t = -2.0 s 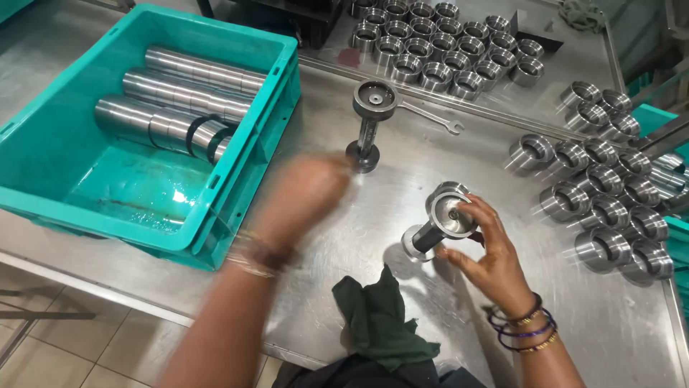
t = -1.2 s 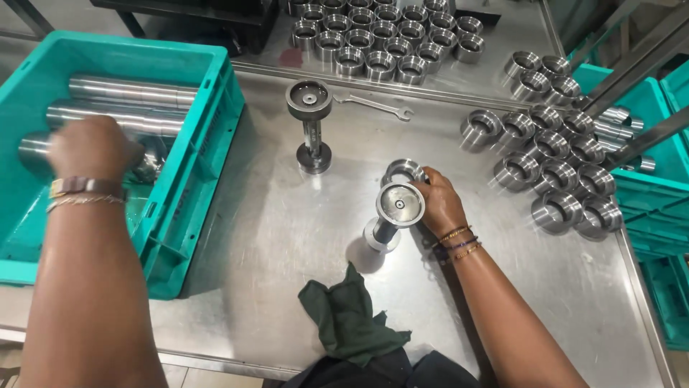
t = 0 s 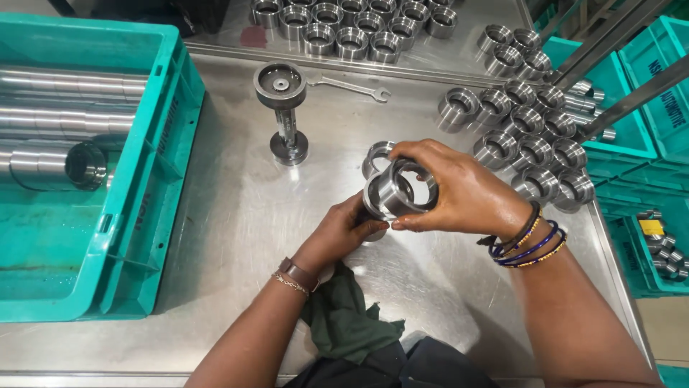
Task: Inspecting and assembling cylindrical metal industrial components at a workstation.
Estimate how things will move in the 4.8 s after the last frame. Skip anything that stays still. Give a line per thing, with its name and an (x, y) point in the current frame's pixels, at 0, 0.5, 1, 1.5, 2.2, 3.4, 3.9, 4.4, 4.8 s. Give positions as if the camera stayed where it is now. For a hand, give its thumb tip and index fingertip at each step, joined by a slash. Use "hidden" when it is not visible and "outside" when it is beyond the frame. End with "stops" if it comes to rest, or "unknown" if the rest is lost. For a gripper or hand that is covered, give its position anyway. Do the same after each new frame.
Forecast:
steel plug gauge with shiny head: (381, 207) (377, 215) (379, 214) (381, 213) (381, 213) (384, 219) stops
machined steel ring: (407, 186) (382, 198) (391, 199) (435, 172) (373, 154) stops
machined steel ring: (78, 166) (78, 166) (78, 166) (78, 166) (59, 160) (408, 205) (399, 209) (394, 214) (392, 211)
left hand: (385, 226)/(385, 196) (385, 227)/(382, 203) (389, 233)/(386, 206) (327, 205)/(333, 175) (49, 150)/(34, 133) (382, 239)/(378, 193) (387, 234)/(386, 198) (394, 240)/(391, 202) (391, 241)/(390, 206)
right hand: (398, 227)/(392, 155) (386, 234)/(370, 164) (398, 238)/(373, 167) (413, 191)/(429, 156) (401, 192)/(411, 158) (396, 242)/(382, 174) (386, 242)/(382, 175) (395, 249)/(376, 181) (397, 246)/(381, 183)

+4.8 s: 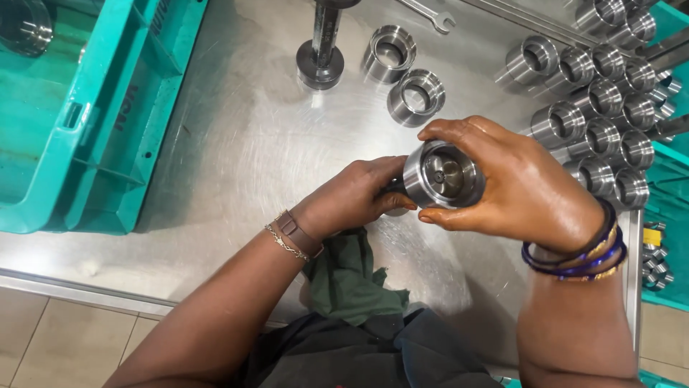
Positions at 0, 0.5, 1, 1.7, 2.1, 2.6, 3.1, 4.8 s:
steel plug gauge with shiny head: (407, 183) (406, 183) (417, 196) (417, 196) (417, 196) (417, 196) (407, 196) (412, 188)
machined steel ring: (444, 175) (449, 166) (510, 107) (386, 124) (393, 113) stops
machined steel ring: (21, 26) (21, 26) (21, 26) outside outside (523, 183) (451, 191) (433, 118)
left hand: (411, 207)/(418, 165) (411, 205)/(419, 165) (363, 187)/(370, 141) (43, 53)/outside (3, 20)/outside (453, 176)/(507, 154) (409, 219)/(419, 172) outside
right hand: (426, 217)/(424, 133) (427, 221)/(425, 137) (482, 129)/(512, 65) (399, 132)/(429, 113) (480, 129)/(485, 123) (460, 228)/(456, 88) (415, 233)/(415, 143) (427, 127)/(457, 112)

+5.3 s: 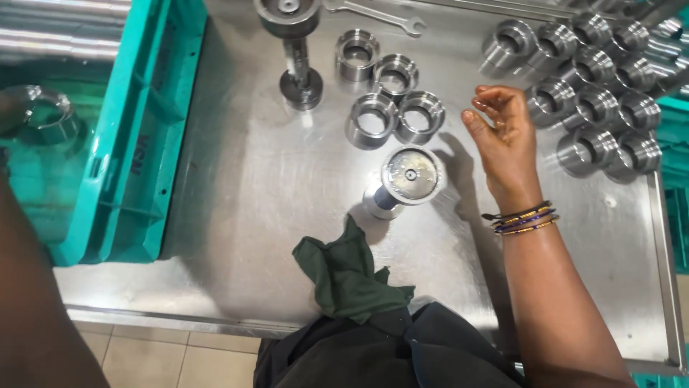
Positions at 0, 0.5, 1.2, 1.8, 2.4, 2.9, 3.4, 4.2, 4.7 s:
steel plug gauge with shiny head: (401, 185) (401, 185) (407, 177) (394, 198) (399, 195) (393, 201) (395, 198) (395, 205) (396, 198)
machined steel ring: hidden hidden (462, 152) (387, 198) (413, 186) (395, 200) (398, 194) (405, 194) (414, 185)
right hand: (463, 118)/(481, 96) (477, 99)/(451, 65) (447, 214)/(446, 119) (404, 236)/(377, 180) (442, 229)/(414, 159) (414, 239)/(385, 184) (418, 237)/(385, 169) (421, 245)/(378, 182) (426, 231)/(404, 158)

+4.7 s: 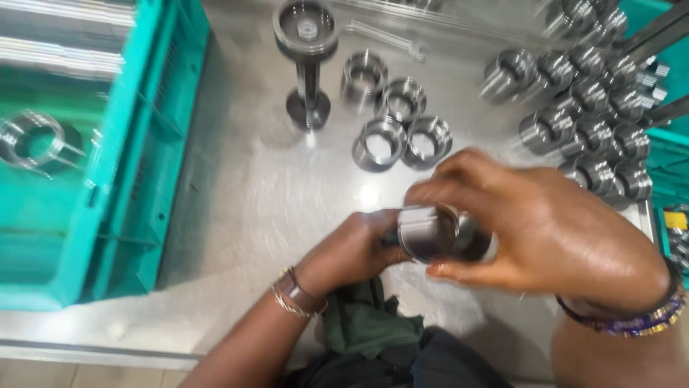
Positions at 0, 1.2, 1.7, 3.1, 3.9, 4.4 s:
steel plug gauge with shiny head: (403, 235) (409, 253) (409, 253) (406, 254) (402, 258) (397, 265)
machined steel ring: (444, 233) (398, 170) (389, 176) stops
machined steel ring: (39, 142) (57, 151) (20, 129) (462, 271) (446, 284) (425, 303)
left hand: (413, 259)/(423, 216) (78, 168)/(25, 130) (31, 130)/(4, 111) (410, 267)/(416, 231) (410, 274)/(416, 239) (407, 286)/(409, 243)
right hand: (439, 274)/(418, 198) (376, 196)/(387, 136) (428, 188)/(429, 149) (419, 298)/(408, 213) (423, 308)/(407, 224) (421, 309)/(400, 226)

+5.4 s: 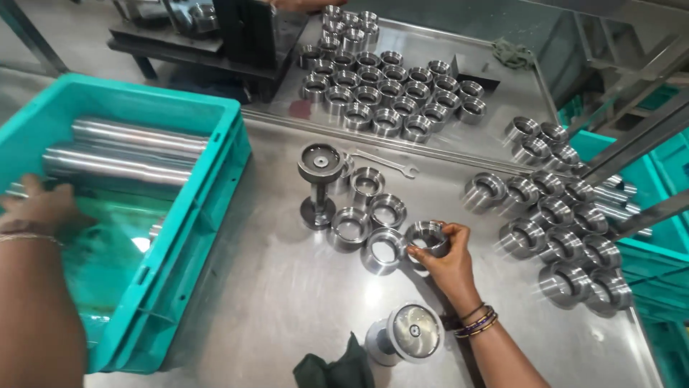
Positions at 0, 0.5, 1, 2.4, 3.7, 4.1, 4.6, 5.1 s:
steel plug gauge with shiny head: (404, 335) (404, 335) (404, 335) (397, 319) (403, 315) (403, 315) (411, 308) (251, 294)
steel plug gauge with dark head: (320, 190) (320, 190) (320, 190) (320, 190) (301, 190) (280, 200) (278, 193) (278, 193)
machined steel ring: (427, 244) (381, 196) stops
machined steel ring: (26, 198) (138, 207) (335, 222) (419, 310) (411, 265) (378, 233) (372, 227) (372, 227)
right hand: (410, 248)/(442, 229) (427, 264)/(438, 240) (440, 302)/(441, 219) (401, 348)/(395, 284) (393, 284)/(411, 225) (355, 251)/(362, 210) (416, 255)/(416, 233) (412, 313)/(407, 300)

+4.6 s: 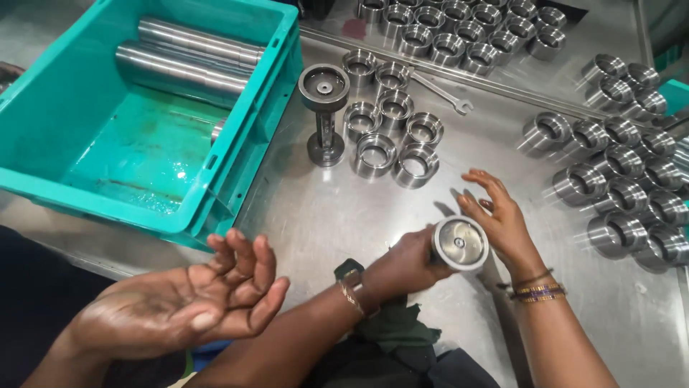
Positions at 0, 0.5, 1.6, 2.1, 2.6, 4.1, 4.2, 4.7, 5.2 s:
steel plug gauge with shiny head: (450, 248) (293, 218) (250, 214) (250, 214) (250, 214) hidden hidden hidden hidden
steel plug gauge with dark head: (325, 120) (325, 120) (316, 115) (331, 154) (392, 213) (391, 190) (394, 190) (410, 201) (387, 191)
machined steel ring: (416, 165) (416, 165) (412, 164) (452, 240) (495, 250) (483, 243) (469, 248) (463, 254) (575, 229)
left hand: (457, 281)/(456, 233) (316, 228)/(298, 214) (346, 139)/(290, 123) (356, 134)/(344, 132) (402, 221)/(413, 207) (416, 183)/(408, 184) (405, 170)/(394, 174) (415, 182)/(409, 183) (404, 203)/(399, 191)
right hand: (461, 198)/(464, 176) (449, 254)/(445, 242) (408, 201)/(415, 172) (437, 254)/(447, 208) (480, 271)/(484, 227) (481, 261)/(497, 210) (464, 268)/(479, 217) (447, 278)/(475, 226) (534, 230)/(576, 205)

